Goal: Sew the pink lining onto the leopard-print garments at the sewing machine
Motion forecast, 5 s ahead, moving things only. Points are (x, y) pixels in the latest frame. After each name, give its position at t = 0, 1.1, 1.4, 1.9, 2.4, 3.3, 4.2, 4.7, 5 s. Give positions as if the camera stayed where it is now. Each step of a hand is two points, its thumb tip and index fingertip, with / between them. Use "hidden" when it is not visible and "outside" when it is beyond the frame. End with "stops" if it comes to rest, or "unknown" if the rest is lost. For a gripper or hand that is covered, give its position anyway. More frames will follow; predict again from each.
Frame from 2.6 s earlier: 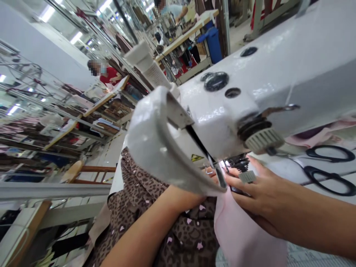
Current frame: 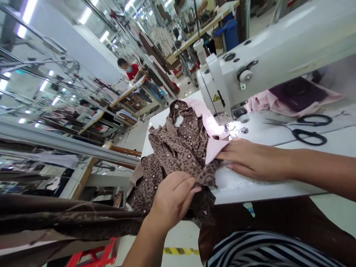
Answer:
brown leopard-print garment: (175, 152) (197, 175) (182, 155) (197, 156) (198, 158) (198, 162) (194, 159) (191, 150) (188, 151)
pink lining piece: (214, 142) (216, 142) (217, 144) (235, 150) (237, 150) (237, 151) (235, 151) (237, 158) (236, 160)
left hand: (200, 188)/(201, 185) (195, 149)/(196, 144) (211, 155)/(202, 141) (247, 181)/(251, 182) (247, 181)/(249, 178) (268, 186)/(259, 186) (257, 185)/(259, 185) (233, 146)/(237, 146) (230, 146)/(233, 141)
right hand: (226, 165)/(210, 161) (266, 189)/(243, 186) (273, 194)/(252, 188) (285, 200)/(261, 193) (284, 196)/(271, 201) (289, 195)/(270, 195) (263, 185)/(253, 188) unknown

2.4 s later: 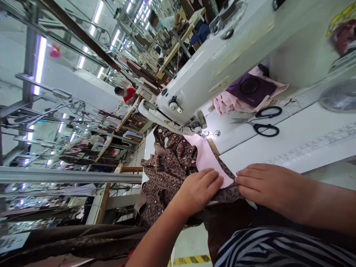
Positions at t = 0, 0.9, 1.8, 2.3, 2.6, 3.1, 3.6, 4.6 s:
brown leopard-print garment: (172, 172) (173, 175) (170, 174) (166, 166) (167, 166) (166, 168) (166, 164) (164, 161)
pink lining piece: (206, 157) (207, 157) (205, 158) (209, 163) (209, 165) (210, 168) (206, 166) (204, 159)
left hand: (217, 184)/(221, 180) (232, 185)/(231, 185) (221, 186)/(226, 186) (203, 154)/(208, 153) (204, 152)/(208, 147) (205, 154)/(208, 146) (204, 149)/(205, 142) (201, 145)/(203, 145)
right hand: (246, 192)/(239, 198) (247, 191)/(238, 192) (231, 185)/(225, 189) unknown

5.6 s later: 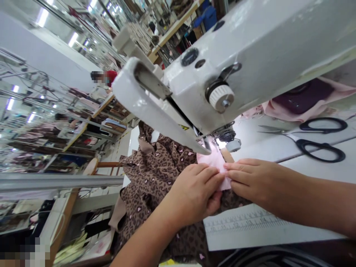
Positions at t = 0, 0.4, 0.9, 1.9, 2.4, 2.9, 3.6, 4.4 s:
brown leopard-print garment: (156, 182) (157, 183) (156, 185) (157, 172) (157, 172) (161, 171) (173, 193) (156, 178)
pink lining piece: (214, 161) (216, 157) (215, 155) (218, 168) (219, 163) (211, 160) (211, 160) (213, 162)
left hand: (219, 188)/(223, 179) (226, 179)/(226, 176) (229, 181)/(231, 174) (217, 172)/(222, 165) (219, 169)/(220, 166) (183, 201)/(189, 197) (181, 174)/(183, 161) (210, 172)/(209, 174)
right hand: (239, 190)/(229, 192) (246, 195)/(239, 201) (246, 196)/(239, 201) (239, 185)/(223, 183) (238, 180)/(224, 181) (237, 182)/(233, 194) (242, 177)/(236, 190) (247, 182)/(238, 194)

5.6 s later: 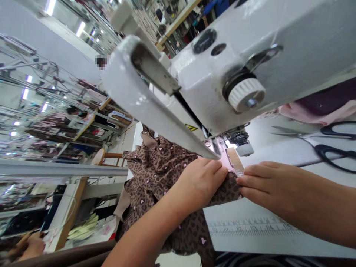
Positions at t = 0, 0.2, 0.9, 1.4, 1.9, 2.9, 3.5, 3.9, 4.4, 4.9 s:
brown leopard-print garment: (161, 178) (161, 178) (161, 179) (162, 184) (156, 184) (159, 186) stops
left hand: (227, 174)/(222, 177) (227, 173)/(222, 178) (241, 205)/(225, 179) (231, 195)/(228, 198) (214, 163)/(214, 163) (231, 182)/(232, 174) (227, 179)/(232, 172) (222, 169)/(223, 161) (222, 162)/(221, 167) (221, 162)/(222, 165)
right hand: (261, 194)/(249, 203) (261, 192)/(248, 202) (256, 167)/(229, 171) (255, 168)/(231, 173) (257, 169)/(232, 173) (254, 171)/(232, 173) (257, 169)/(235, 175) (261, 179)/(233, 173) stops

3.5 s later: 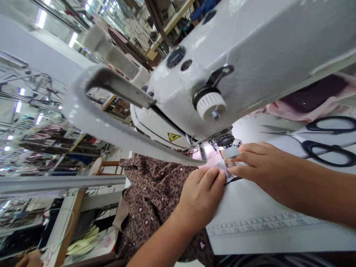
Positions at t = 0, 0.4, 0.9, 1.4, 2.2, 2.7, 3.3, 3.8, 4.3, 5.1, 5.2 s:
brown leopard-print garment: (156, 193) (155, 194) (156, 193) (156, 193) (155, 190) (155, 186) (156, 185) (156, 183) stops
pink lining piece: (214, 159) (216, 158) (215, 157) (216, 156) (216, 163) (217, 158) (217, 156) (217, 156) (219, 159) (221, 165) (222, 165)
left hand: (222, 181)/(226, 173) (216, 171)/(217, 163) (217, 164)/(216, 169) (215, 164)/(217, 167) (220, 183)/(230, 183) (217, 170)/(217, 173) (223, 171)/(224, 168) (224, 174)/(224, 170) (220, 171)/(221, 170) (221, 178)/(222, 172) (220, 179)/(223, 171)
right hand: (249, 169)/(230, 177) (255, 178)/(227, 174) (253, 180)/(226, 171) (254, 180)/(226, 172) (255, 178)/(229, 178) (254, 177)/(231, 178) (256, 177)/(232, 178) (256, 178)/(228, 176) (256, 180)/(227, 178) (254, 169)/(224, 172) (251, 169)/(223, 171)

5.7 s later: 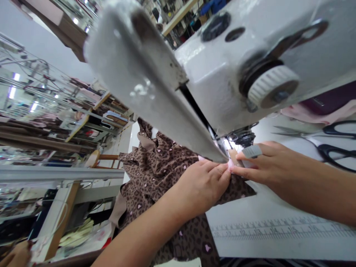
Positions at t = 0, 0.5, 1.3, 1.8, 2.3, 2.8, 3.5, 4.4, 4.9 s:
brown leopard-print garment: (159, 178) (162, 185) (160, 183) (156, 187) (159, 186) (159, 186) (157, 184) (160, 177) (160, 178)
pink lining piece: (229, 163) (219, 164) (224, 159) (222, 157) (223, 159) (224, 158) (224, 159) (213, 159) (210, 152)
left hand: (229, 178)/(229, 173) (231, 196)/(230, 202) (229, 173)/(219, 184) (224, 167)/(216, 176) (224, 168)/(218, 178) (224, 168)/(216, 180) (222, 166)/(219, 168) (230, 180)/(235, 178) (230, 179)/(232, 177)
right hand: (261, 172)/(228, 169) (260, 170)/(230, 172) (261, 171)/(236, 171) (261, 173)/(236, 171) (260, 172)/(234, 171) (264, 173)/(230, 171) (254, 180)/(232, 170) (257, 184)/(234, 177) (256, 175)/(230, 172)

